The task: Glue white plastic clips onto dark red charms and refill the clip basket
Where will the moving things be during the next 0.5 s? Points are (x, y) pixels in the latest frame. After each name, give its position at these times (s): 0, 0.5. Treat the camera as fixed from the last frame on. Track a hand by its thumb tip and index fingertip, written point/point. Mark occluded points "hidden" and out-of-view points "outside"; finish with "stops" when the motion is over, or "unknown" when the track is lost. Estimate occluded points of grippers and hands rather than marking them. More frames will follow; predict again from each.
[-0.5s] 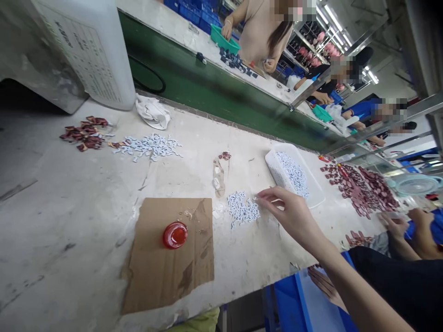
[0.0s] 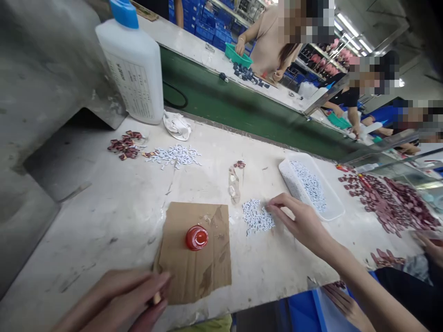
small white plastic clip: (265, 205) (209, 238)
right hand: (271, 208)/(268, 209) (219, 241)/(211, 244)

